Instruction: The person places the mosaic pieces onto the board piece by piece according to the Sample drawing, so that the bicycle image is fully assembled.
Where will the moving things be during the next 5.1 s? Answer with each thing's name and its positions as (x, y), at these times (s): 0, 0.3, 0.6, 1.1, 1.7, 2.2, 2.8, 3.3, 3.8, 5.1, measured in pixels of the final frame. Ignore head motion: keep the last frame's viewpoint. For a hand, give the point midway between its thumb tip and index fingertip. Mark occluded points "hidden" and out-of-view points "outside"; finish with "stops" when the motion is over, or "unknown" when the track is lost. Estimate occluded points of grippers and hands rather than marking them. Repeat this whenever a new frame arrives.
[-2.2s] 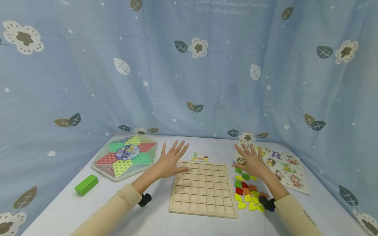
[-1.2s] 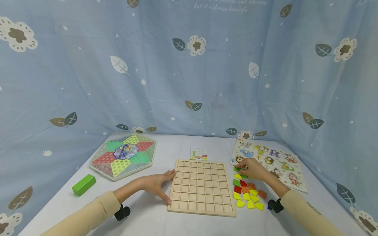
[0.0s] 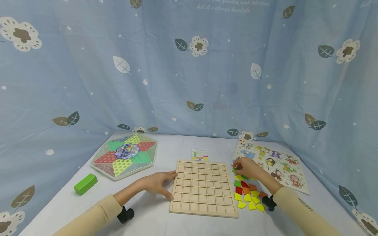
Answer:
green square mosaic piece: (236, 169) (234, 169) (231, 168) (210, 165) (190, 170) (187, 175) stops
right hand: (234, 173) (232, 173) (228, 169) (208, 167) (187, 172) (184, 177) (185, 178) (190, 174) (208, 177) (236, 187)

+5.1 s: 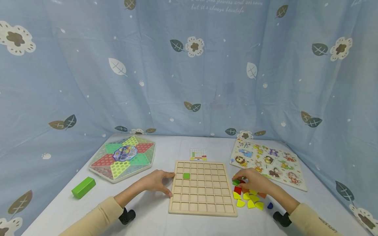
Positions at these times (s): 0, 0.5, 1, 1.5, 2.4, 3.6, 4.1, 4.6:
green square mosaic piece: (236, 182) (235, 182) (222, 179) (202, 183) (187, 182) stops
right hand: (235, 185) (233, 183) (220, 182) (200, 186) (185, 184) (184, 185) (193, 183) (215, 181)

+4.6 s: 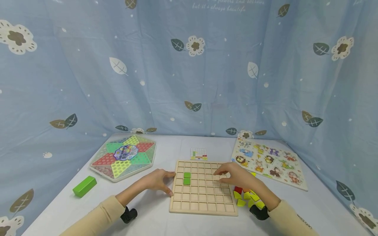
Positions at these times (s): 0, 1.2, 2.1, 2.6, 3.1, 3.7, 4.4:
yellow quarter-circle mosaic piece: (238, 175) (238, 175) (237, 176) (236, 176) (235, 176) (225, 171) (200, 174)
right hand: (216, 180) (237, 178) (236, 176) (235, 178) (234, 178) (224, 173) (199, 176)

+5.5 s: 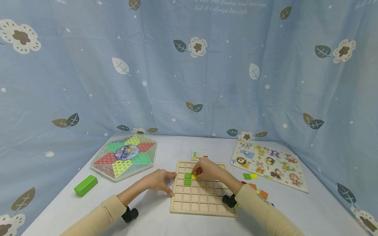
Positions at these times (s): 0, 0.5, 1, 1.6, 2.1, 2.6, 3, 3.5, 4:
green square mosaic piece: (247, 176) (247, 176) (247, 176) (247, 176) (247, 176) (247, 176) (247, 178) (246, 176) (224, 172)
right hand: (192, 178) (195, 179) (210, 182) (231, 181) (242, 179) (247, 181) (247, 182) (245, 180) (223, 174)

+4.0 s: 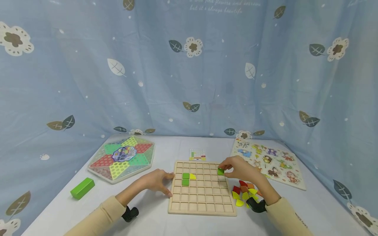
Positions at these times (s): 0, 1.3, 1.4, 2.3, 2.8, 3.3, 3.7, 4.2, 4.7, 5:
green square mosaic piece: (221, 172) (187, 189) stops
right hand: (221, 174) (186, 191) (186, 192) (184, 192) (189, 190) (215, 190) (234, 199) (239, 208) stops

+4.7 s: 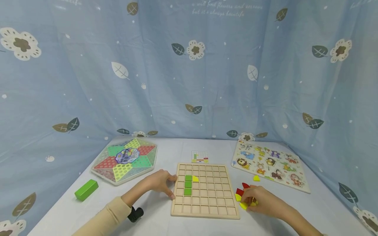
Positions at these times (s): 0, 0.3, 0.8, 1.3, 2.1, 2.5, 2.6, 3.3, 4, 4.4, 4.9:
yellow quarter-circle mosaic piece: (243, 206) (244, 207) (243, 207) (242, 203) (199, 195) (187, 195) (184, 195) (178, 200) stops
right hand: (244, 210) (244, 210) (243, 210) (242, 206) (198, 199) (186, 197) (183, 198) (177, 202) (180, 201) (180, 201) (197, 198)

